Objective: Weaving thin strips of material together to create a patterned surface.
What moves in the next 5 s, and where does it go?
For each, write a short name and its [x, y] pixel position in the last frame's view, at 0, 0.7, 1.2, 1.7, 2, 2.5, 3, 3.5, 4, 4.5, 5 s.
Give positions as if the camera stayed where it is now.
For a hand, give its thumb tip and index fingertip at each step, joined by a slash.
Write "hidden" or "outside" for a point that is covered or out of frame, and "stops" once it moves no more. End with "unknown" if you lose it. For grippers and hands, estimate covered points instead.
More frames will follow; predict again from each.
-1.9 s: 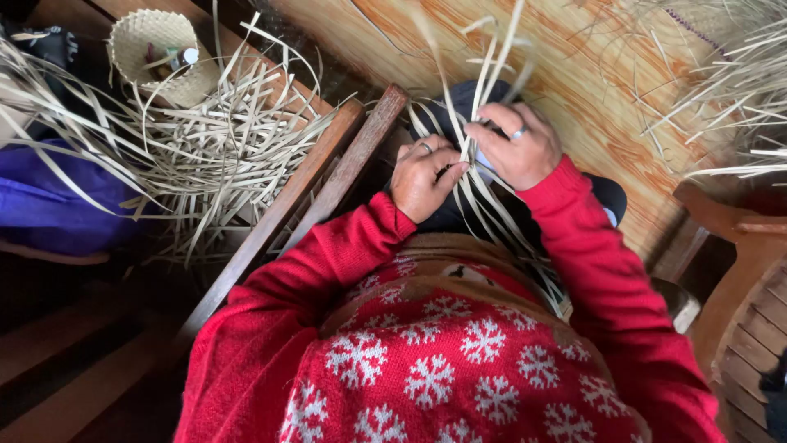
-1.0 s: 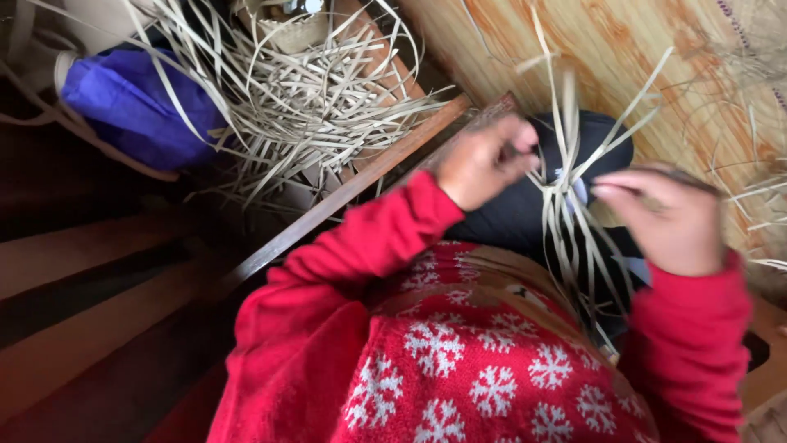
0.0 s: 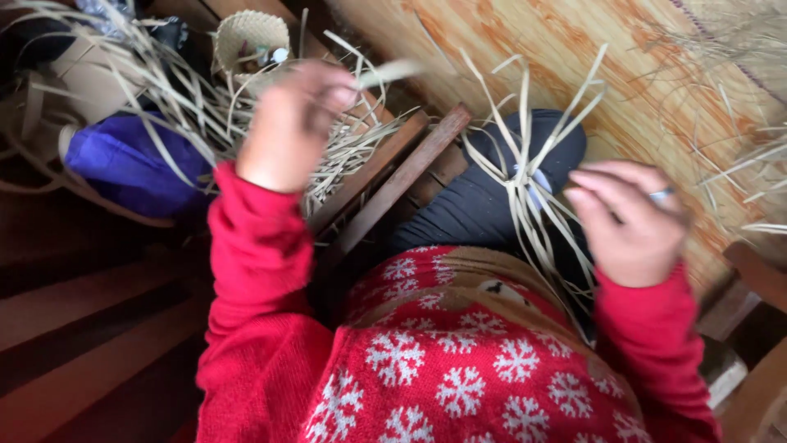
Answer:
single thin pale strip: [375, 76] [572, 168] [573, 193] [578, 173] [544, 167] [541, 170] [584, 161] [488, 174] [462, 109] hidden hidden
left hand: [346, 95]/[359, 94] [545, 183]/[537, 181] [566, 177]/[559, 180] [529, 171]/[523, 175] [524, 156]/[529, 161] [470, 127]/[472, 132] [544, 198]/[564, 180] [458, 54]/[474, 69] [428, 15]/outside [516, 176]/[514, 172] [513, 182]/[514, 178]
right hand: [573, 185]/[578, 175] [615, 164]/[601, 162] [636, 173]/[627, 152] [626, 174]/[620, 176] [666, 186]/[657, 171] [594, 210]/[586, 208] [563, 205]/[550, 204] [524, 235]/[518, 237] [573, 174]/[568, 181] [527, 183]/[528, 182] [518, 183]/[520, 170]

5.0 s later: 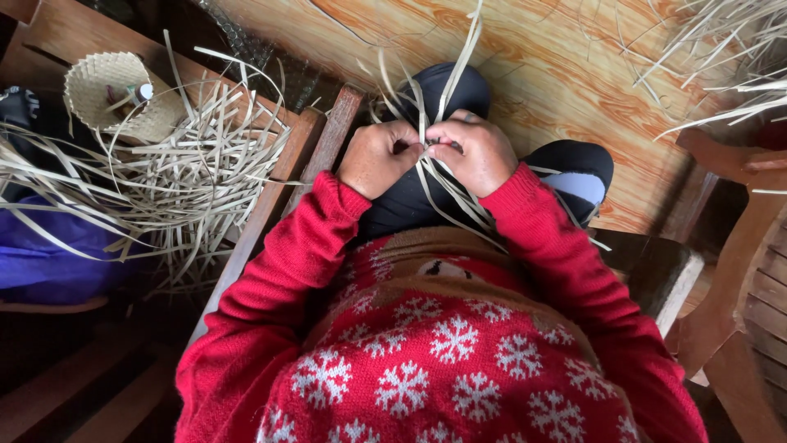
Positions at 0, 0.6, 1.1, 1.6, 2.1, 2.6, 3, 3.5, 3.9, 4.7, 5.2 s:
right hand: [430, 150]/[426, 136] [426, 149]/[426, 142] [430, 148]/[430, 142] [431, 149]/[430, 144] [434, 147]/[432, 134] [420, 151]/[425, 150] [431, 160]/[434, 159] [446, 160]/[445, 150] [440, 158]/[433, 152] [436, 181]/[445, 175] [520, 120]/[509, 113]

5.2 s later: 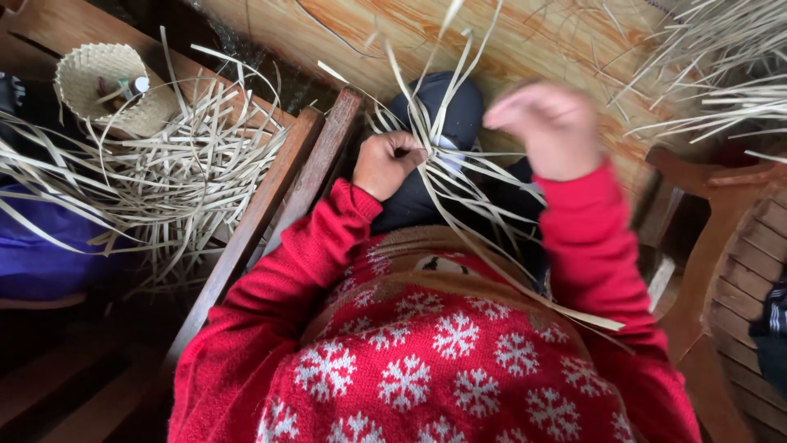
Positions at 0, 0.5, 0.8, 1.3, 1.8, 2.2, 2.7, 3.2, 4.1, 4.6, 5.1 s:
right hand: [518, 120]/[508, 113] [419, 175]/[428, 170] [435, 155]/[434, 143] [430, 155]/[427, 148] [424, 152]/[422, 140] [427, 167]/[429, 160] [427, 176]/[427, 172] [440, 178]/[447, 177] [437, 138]/[445, 128] [430, 178]/[428, 178] [417, 173]/[425, 171]

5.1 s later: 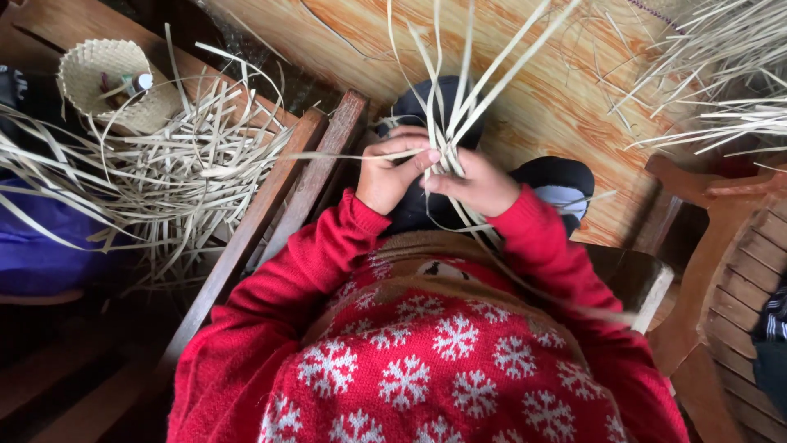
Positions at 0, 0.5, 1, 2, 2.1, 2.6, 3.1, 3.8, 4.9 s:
partly woven bunch of pale strips: [445, 154] [426, 160] [427, 164] [432, 168] [439, 164] [428, 155] stops
single thin pale strip: hidden hidden hidden hidden hidden hidden [164, 93] [464, 155] [487, 165]
left hand: [440, 157]/[436, 147] [452, 142]/[411, 85] [352, 50]/[302, 21] [423, 166]/[418, 162] [428, 164]/[421, 163] [203, 168]/[204, 172] [223, 144]/[238, 138] [449, 165]/[448, 169] [472, 148]/[467, 147]
right hand: [420, 176]/[428, 174] [412, 188]/[422, 204] [421, 183]/[433, 214] [501, 219]/[511, 208] [508, 230]/[512, 206] [522, 232]/[521, 182] [502, 214]/[499, 184] [479, 163]/[468, 157] [504, 169]/[495, 183]

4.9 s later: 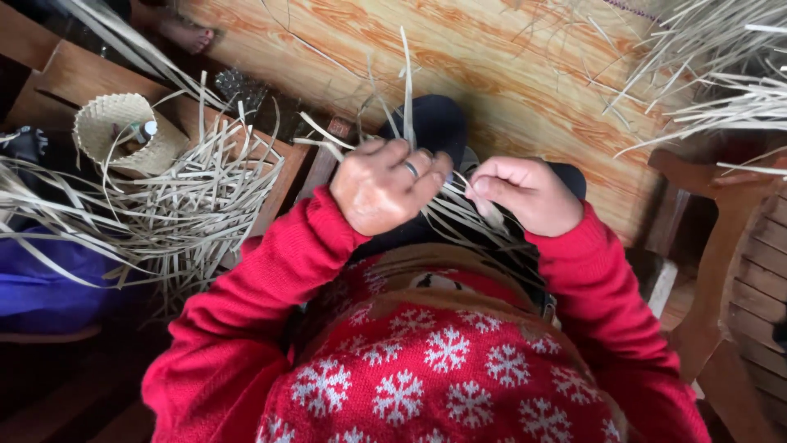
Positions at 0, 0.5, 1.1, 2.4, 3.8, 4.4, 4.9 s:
single thin pale strip: [460, 177] [419, 163] [449, 177] [436, 174] [410, 157] [438, 146] [424, 157]
left hand: [439, 163]/[435, 162] [384, 138]/[372, 150] [435, 165]/[444, 157] [426, 166]/[435, 145] [386, 138]/[390, 131] [411, 161]/[408, 173] [419, 161]/[431, 169]
right hand: [480, 178]/[473, 193] [445, 181]/[442, 195] [459, 175]/[456, 172] [445, 188]/[439, 190] [439, 151]/[429, 157] [473, 135]/[468, 138] [440, 156]/[426, 142]

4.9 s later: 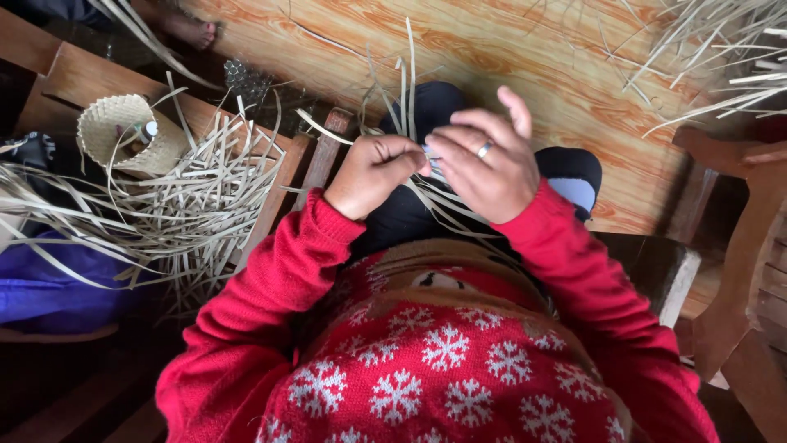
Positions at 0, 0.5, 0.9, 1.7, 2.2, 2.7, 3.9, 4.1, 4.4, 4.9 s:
partly woven bunch of pale strips: [421, 180] [421, 180] [421, 180] [406, 168] [404, 175] stops
single thin pale strip: [427, 151] [429, 163] [391, 147] hidden hidden hidden hidden hidden hidden hidden
left hand: [422, 156]/[435, 164] [418, 160]/[411, 157] [249, 114]/[260, 103] [405, 168]/[395, 171] [408, 173]/[406, 177] [407, 180]/[406, 178] [405, 188]/[402, 180] stops
right hand: [443, 151]/[428, 137] [440, 161]/[442, 167] [461, 146]/[458, 161] [424, 164]/[426, 159] [412, 173]/[413, 170] stops

